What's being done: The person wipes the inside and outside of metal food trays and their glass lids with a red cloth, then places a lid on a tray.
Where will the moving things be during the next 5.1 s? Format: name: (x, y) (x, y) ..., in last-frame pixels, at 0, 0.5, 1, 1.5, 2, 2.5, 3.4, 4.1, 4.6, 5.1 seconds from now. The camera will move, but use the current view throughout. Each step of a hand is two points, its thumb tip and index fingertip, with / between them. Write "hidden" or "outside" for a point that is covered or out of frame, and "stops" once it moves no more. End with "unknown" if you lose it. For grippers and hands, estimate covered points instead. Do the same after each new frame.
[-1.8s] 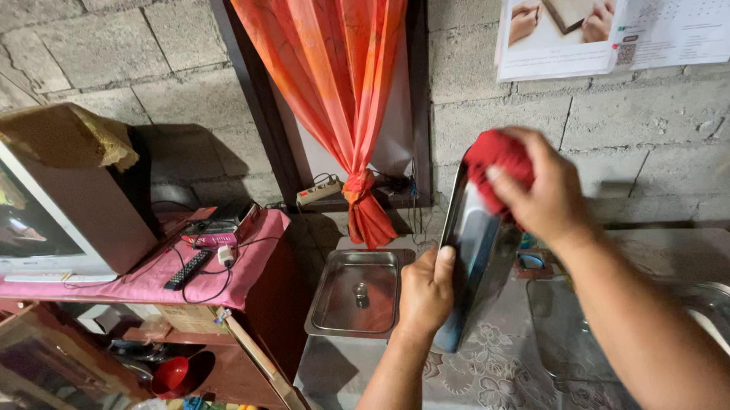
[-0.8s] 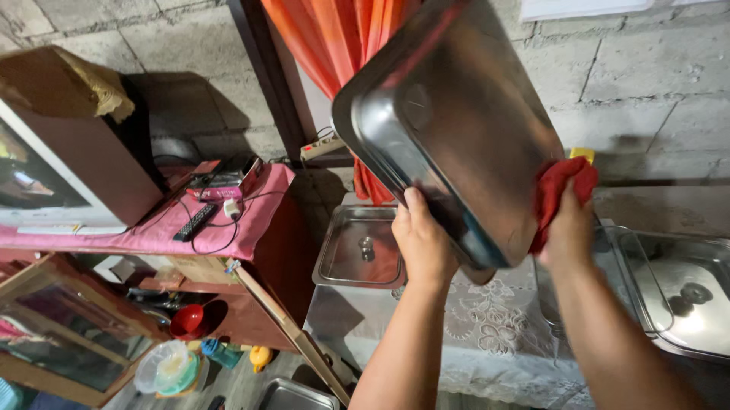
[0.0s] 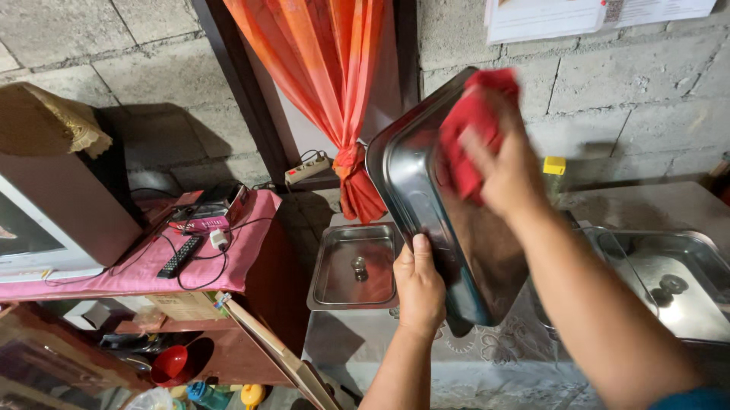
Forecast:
red cloth: (474, 125) (436, 260) (447, 214) (473, 204) (437, 225) (450, 240) (413, 292) (400, 303) (409, 306) (433, 309)
steel food tray: (451, 205) (405, 192) (415, 218) (409, 217) (398, 180) (373, 199) (363, 245) (362, 255) (362, 259) (356, 255)
left hand: (420, 236)/(441, 245) (363, 229)/(384, 226) (364, 253)/(380, 255) (362, 240)/(380, 249) (387, 196)/(405, 198) (416, 188)/(412, 193) (387, 277)/(387, 281) (371, 285)/(371, 287) (374, 292)/(370, 292) (393, 288)/(391, 275)
right hand: (464, 137)/(482, 95) (428, 277)/(435, 241) (439, 205)/(451, 181) (471, 181)/(490, 180) (434, 236)/(437, 208) (435, 254)/(450, 214) (404, 265)/(408, 260) (396, 277)/(399, 275) (392, 278)/(400, 282) (435, 277)/(429, 289)

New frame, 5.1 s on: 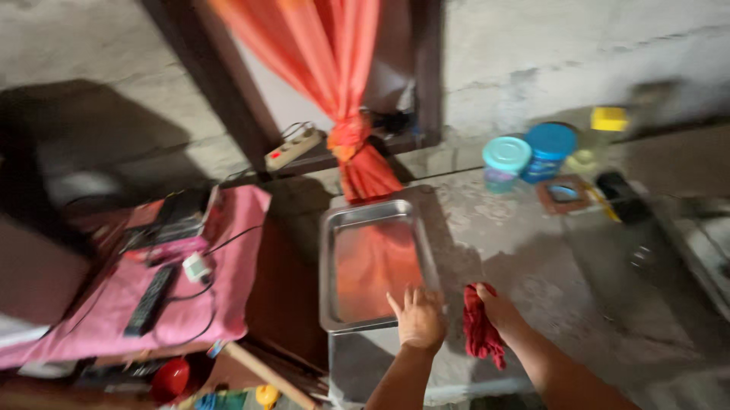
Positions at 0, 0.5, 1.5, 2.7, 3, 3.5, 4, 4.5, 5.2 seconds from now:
red cloth: (481, 326) (561, 348) (696, 344) (596, 331) (528, 335) (458, 332) (460, 338) (475, 337) (467, 340)
glass lid with knob: (636, 260) (636, 260) (636, 260) (524, 208) (428, 250) (385, 265) (377, 266) stops
left hand: (440, 318)/(434, 298) (562, 310)/(556, 303) (697, 314)/(670, 300) (512, 274)/(494, 253) (415, 304)/(403, 287) (383, 318)/(383, 310) (390, 318)/(392, 316) (392, 317)/(396, 315) (390, 312)/(401, 315)
right hand: (480, 285)/(472, 299) (580, 301)/(553, 309) (701, 303)/(680, 309) (595, 269)/(568, 266) (507, 285)/(493, 283) (441, 289)/(432, 291) (427, 298)/(439, 289) (434, 302)/(449, 296) (433, 300)/(452, 291)

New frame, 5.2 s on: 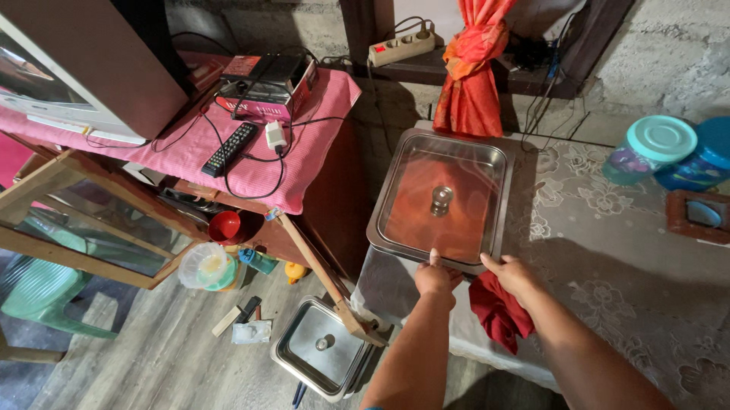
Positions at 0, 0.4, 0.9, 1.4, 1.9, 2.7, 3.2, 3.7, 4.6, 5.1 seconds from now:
red cloth: (498, 309) (510, 302) (495, 283) (377, 316) (270, 390) (288, 374) (323, 343) (346, 325) (355, 319) (353, 318)
left hand: (433, 250)/(442, 257) (464, 265)/(466, 271) (471, 254)/(481, 253) (354, 307)/(372, 281) (251, 391)/(252, 361) (265, 372)/(276, 362) (311, 350)/(315, 342) (319, 359)/(311, 354) (296, 373)/(320, 359) (299, 367)/(307, 362)
right hand: (482, 257)/(504, 258) (524, 251)/(529, 266) (482, 262)/(502, 250) (364, 310)/(365, 273) (252, 398)/(246, 360) (281, 370)/(277, 353) (317, 340)/(328, 331) (335, 324)/(345, 312) (345, 311)/(347, 310) (346, 310)/(347, 309)

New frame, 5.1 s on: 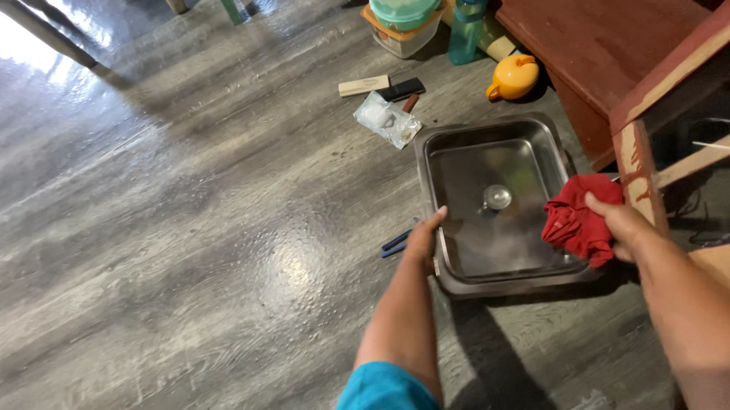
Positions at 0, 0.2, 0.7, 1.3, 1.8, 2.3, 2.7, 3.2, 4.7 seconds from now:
red cloth: (582, 218) (584, 217) (581, 218) (570, 224) (632, 218) hidden hidden hidden hidden
glass lid with knob: (497, 199) (499, 199) (492, 201) (481, 204) (499, 177) hidden hidden hidden hidden
steel food tray: (500, 205) (501, 204) (497, 208) (488, 211) (512, 185) hidden hidden hidden hidden
steel chafing dish base: (502, 214) (503, 213) (499, 216) (489, 219) (507, 197) hidden hidden hidden hidden
left hand: (442, 211)/(444, 217) (442, 207)/(449, 212) (440, 216)/(445, 220) (425, 223)/(431, 217) (401, 215)/(399, 196) unknown
right hand: (589, 194)/(578, 196) (598, 192)/(579, 198) (583, 196)/(562, 198) (583, 201)/(562, 195) (635, 174)/(609, 157) unknown

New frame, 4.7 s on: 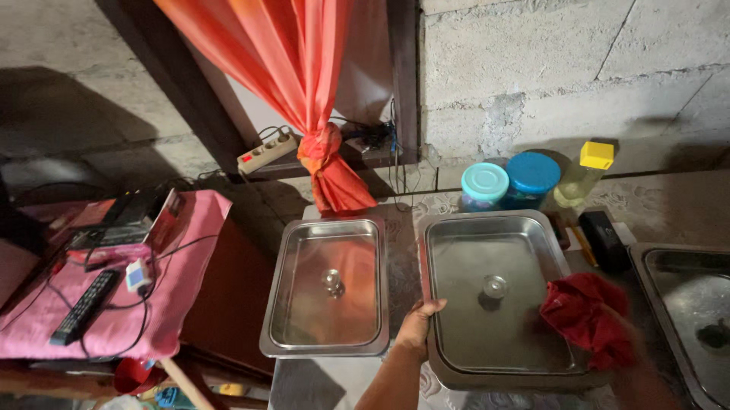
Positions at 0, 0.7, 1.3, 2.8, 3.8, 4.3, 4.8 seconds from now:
red cloth: (586, 317) (597, 272) (562, 290) (542, 303) (498, 235) (656, 290) outside
glass lid with knob: (495, 288) (497, 276) (497, 276) (512, 276) (555, 238) (580, 255) (726, 258)
steel food tray: (500, 294) (502, 278) (509, 287) stops
left hand: (441, 301)/(443, 296) (446, 290)/(419, 265) (463, 290)/(443, 283) (475, 282)/(462, 260) (492, 307)/(488, 239) (541, 296)/(520, 228) (612, 287)/(584, 260)
right hand: (573, 280)/(560, 276) (610, 258)/(608, 246) (564, 297)/(570, 277) (523, 301)/(532, 268) (498, 253)/(500, 218) (656, 250)/(647, 244) outside

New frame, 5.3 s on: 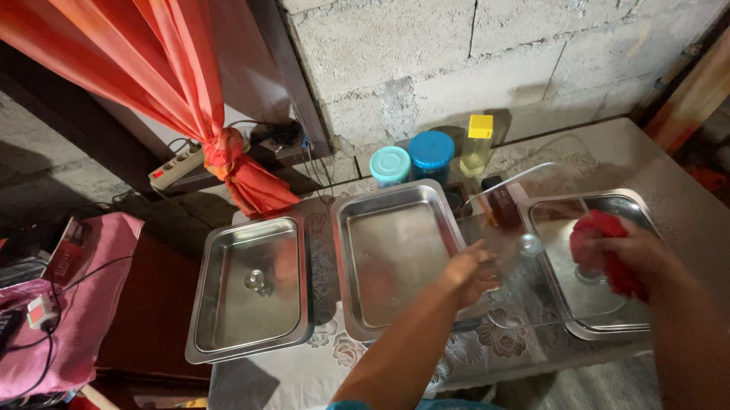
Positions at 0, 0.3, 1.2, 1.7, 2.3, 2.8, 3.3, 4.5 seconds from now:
red cloth: (605, 251) (579, 254) (579, 246) (443, 267) (401, 306) (401, 318) (449, 279) (452, 307)
glass lid with knob: (529, 245) (512, 251) (512, 267) stops
steel food tray: (399, 257) (399, 257) (399, 257) (399, 257) (397, 259) (407, 257) (382, 264) (373, 251)
left hand: (489, 256)/(480, 243) (499, 259)/(486, 247) (481, 276)/(478, 251) (376, 290)/(371, 281) (365, 320)/(373, 325) (389, 310)/(408, 309) (341, 308)/(352, 304) (363, 395)/(332, 350)
right hand: (589, 243)/(598, 224) (564, 249)/(567, 229) (553, 234)/(563, 223) (418, 257)/(420, 232) (391, 299)/(394, 274) (410, 329)/(402, 297) (461, 257)/(455, 244) (425, 309)/(426, 253)

